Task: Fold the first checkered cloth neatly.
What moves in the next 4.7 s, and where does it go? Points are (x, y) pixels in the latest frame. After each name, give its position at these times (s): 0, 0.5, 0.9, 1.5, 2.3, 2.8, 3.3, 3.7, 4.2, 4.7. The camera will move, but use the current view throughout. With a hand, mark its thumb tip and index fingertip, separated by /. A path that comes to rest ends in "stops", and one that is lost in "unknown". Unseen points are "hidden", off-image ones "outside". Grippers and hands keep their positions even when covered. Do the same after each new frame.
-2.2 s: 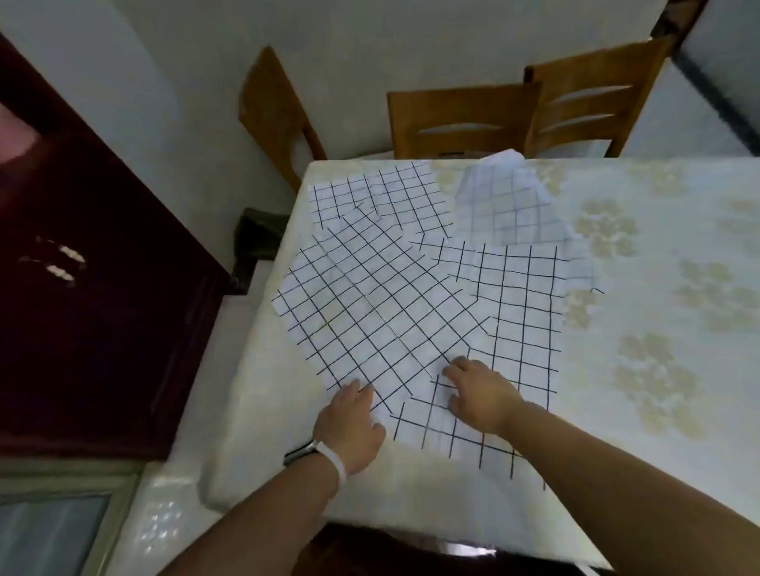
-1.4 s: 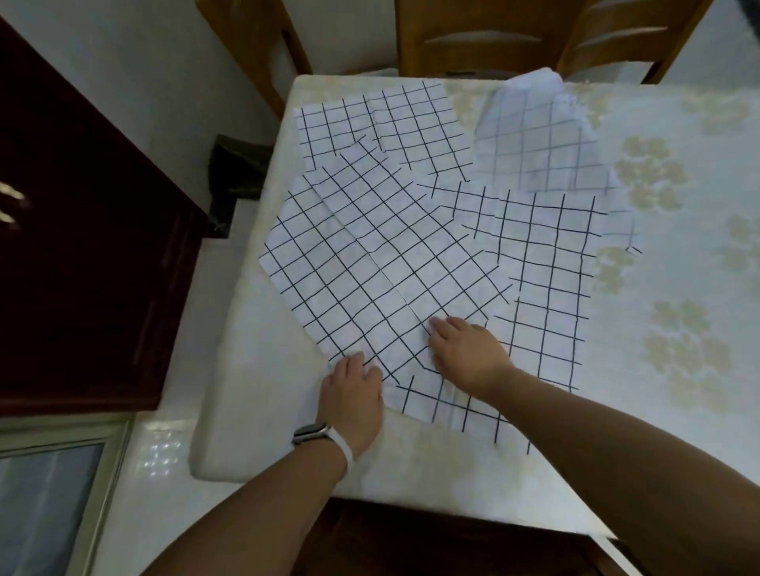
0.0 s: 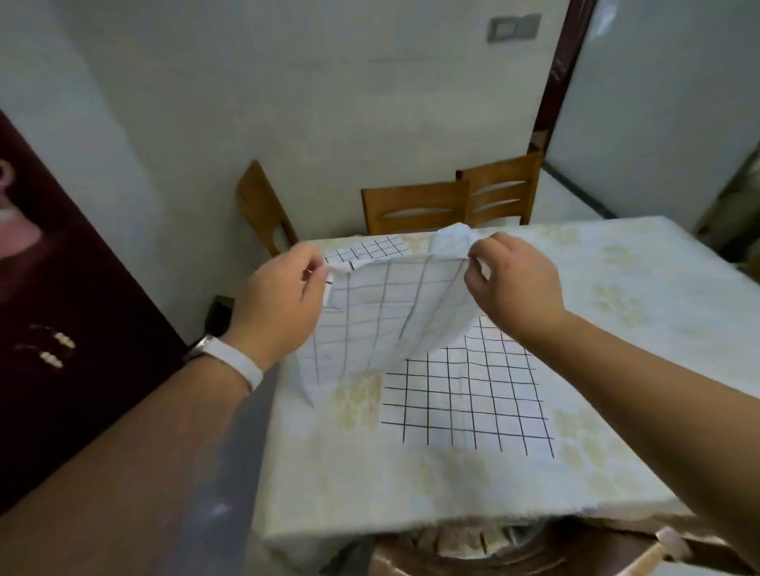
white checkered cloth: (386, 315) (417, 279) (465, 299) (460, 297) (435, 333) (430, 325) (430, 338) (428, 344) (429, 363) (429, 373)
left hand: (323, 266)/(322, 273) (323, 178)/(340, 169) (416, 235)/(410, 225) (398, 203)/(400, 217) (401, 220)/(404, 229) (402, 235)/(403, 242) (394, 278)/(396, 279) (384, 331)/(385, 332) (373, 385)/(382, 386) (369, 400)/(373, 401)
right hand: (475, 262)/(477, 261) (512, 158)/(509, 155) (496, 165)/(494, 174) (529, 183)/(528, 194) (494, 228)/(485, 225) (480, 240)/(473, 238) (479, 291)/(476, 287) (478, 346)/(473, 337) (480, 415)/(470, 401) (469, 432)/(463, 420)

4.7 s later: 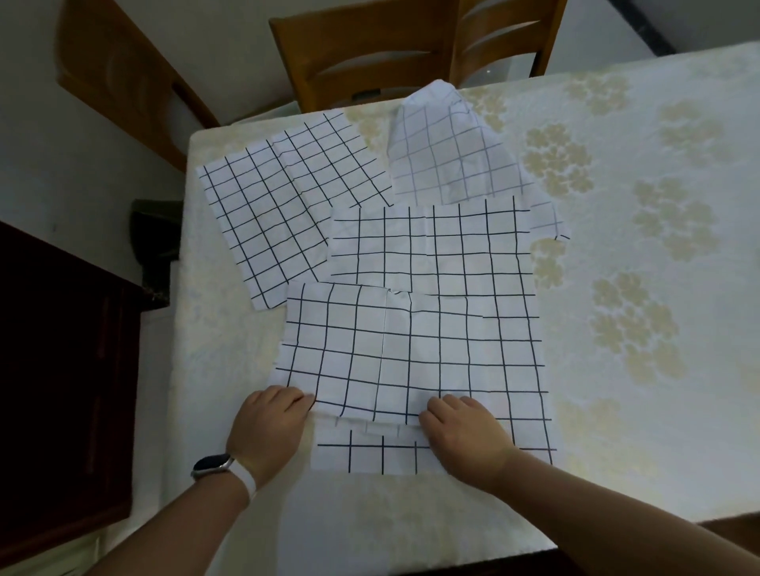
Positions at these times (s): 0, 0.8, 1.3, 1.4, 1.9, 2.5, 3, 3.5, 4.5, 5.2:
white checkered cloth: (386, 354) (387, 357) (386, 364) (387, 364) (401, 368) (406, 374) (408, 373) (408, 397) (386, 412) (399, 384)
left hand: (297, 415)/(307, 405) (369, 265)/(377, 269) (375, 284)/(371, 297) (373, 286)/(370, 299) (373, 295)/(369, 298) (335, 303)/(329, 308) (327, 315)/(314, 302) (317, 368)/(313, 373) (274, 377)/(282, 384) (414, 459)/(415, 461)
right hand: (440, 444)/(431, 431) (446, 294)/(441, 281) (455, 306)/(455, 303) (459, 307)/(460, 307) (485, 313)/(487, 313) (485, 325)/(497, 327) (435, 309)/(437, 292) (315, 354)/(284, 344) (352, 303)/(335, 296) (495, 377)/(485, 365)

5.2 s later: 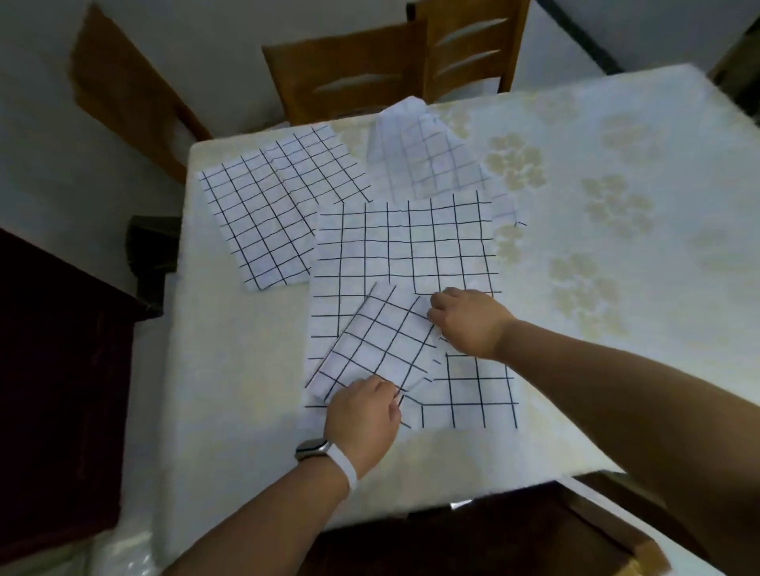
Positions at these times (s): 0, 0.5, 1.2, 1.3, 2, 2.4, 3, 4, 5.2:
white checkered cloth: (376, 344) (378, 349) (378, 362) (378, 363) (392, 372) (386, 322) (379, 379) (401, 412) (428, 345)
left hand: (390, 407)/(390, 410) (402, 424)/(394, 423) (396, 310)/(403, 290) (397, 310)/(405, 291) (377, 300)/(380, 304) (361, 264)/(360, 269) (349, 429)/(353, 425) (362, 469)/(371, 459) (388, 359)/(381, 312)
right hand: (461, 338)/(451, 326) (451, 345)/(434, 327) (422, 333)/(437, 306) (424, 335)/(438, 307) (433, 323)/(431, 321) (430, 292)/(433, 288) (440, 428)/(438, 418) (449, 495)/(449, 485) (468, 336)/(459, 332)

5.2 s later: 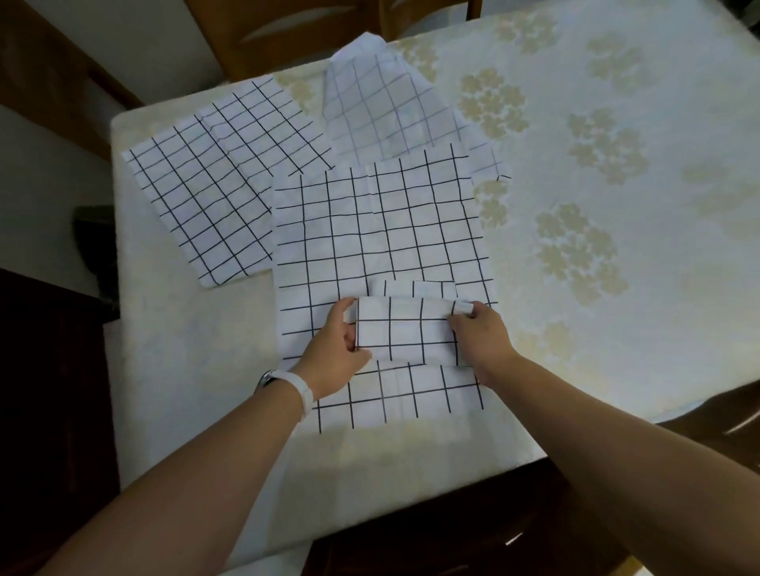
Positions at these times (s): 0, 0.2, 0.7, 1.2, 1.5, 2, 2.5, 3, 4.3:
white checkered cloth: (413, 328) (421, 326) (418, 320) (416, 323) (415, 321) (415, 323) (423, 338) (445, 381) (389, 524)
left hand: (371, 349)/(357, 297) (371, 335)/(363, 292) (368, 325)/(365, 298) (365, 325)/(364, 308) (404, 346)/(405, 309) (403, 346)/(397, 301) (428, 304)/(400, 294) (420, 363)/(402, 372) (353, 499)/(362, 481)
right hand: (456, 313)/(446, 310) (466, 313)/(462, 318) (454, 339)/(458, 308) (437, 350)/(430, 328) (435, 349)/(430, 316) (429, 345)/(428, 308) (437, 363)/(442, 347) (462, 392)/(487, 397) (434, 538)/(426, 530)

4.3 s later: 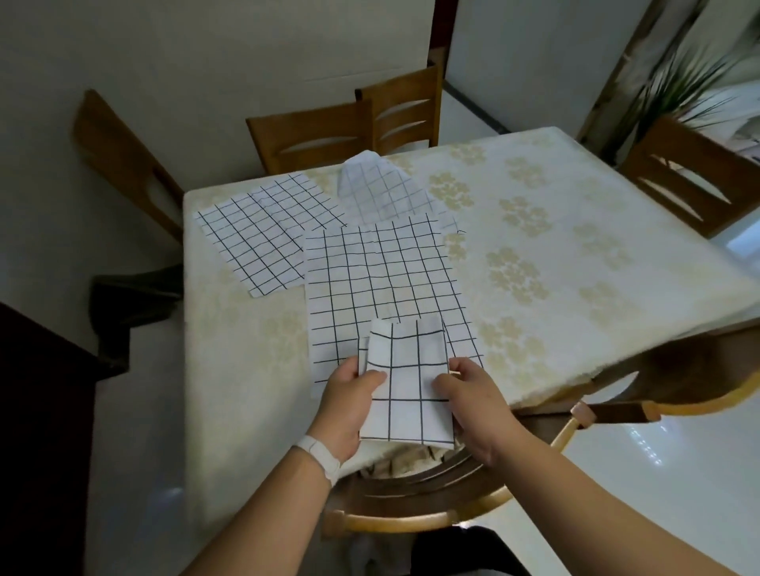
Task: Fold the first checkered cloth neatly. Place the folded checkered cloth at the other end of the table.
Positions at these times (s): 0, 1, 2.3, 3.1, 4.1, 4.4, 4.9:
white checkered cloth: (407, 382) outside outside outside outside outside outside
left hand: (384, 374)/(389, 362) outside outside outside outside outside outside
right hand: (435, 383)/(430, 378) outside outside outside outside outside outside

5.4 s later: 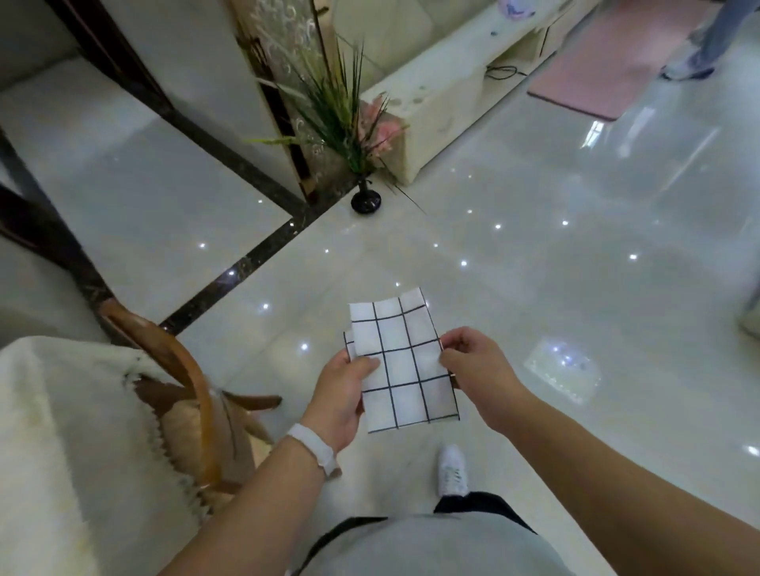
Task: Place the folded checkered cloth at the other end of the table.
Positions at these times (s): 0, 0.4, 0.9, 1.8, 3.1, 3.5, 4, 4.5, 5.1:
white checkered cloth: (401, 362) (370, 292) (320, 227) (207, 169) outside outside outside outside outside
left hand: (378, 364)/(385, 349) (350, 295)/(352, 283) (302, 227)/(306, 220) (191, 171)/(193, 166) outside outside outside outside outside
right hand: (442, 358)/(437, 348) (408, 283)/(403, 274) (348, 217)/(342, 208) (223, 156)/(219, 153) outside outside outside outside outside

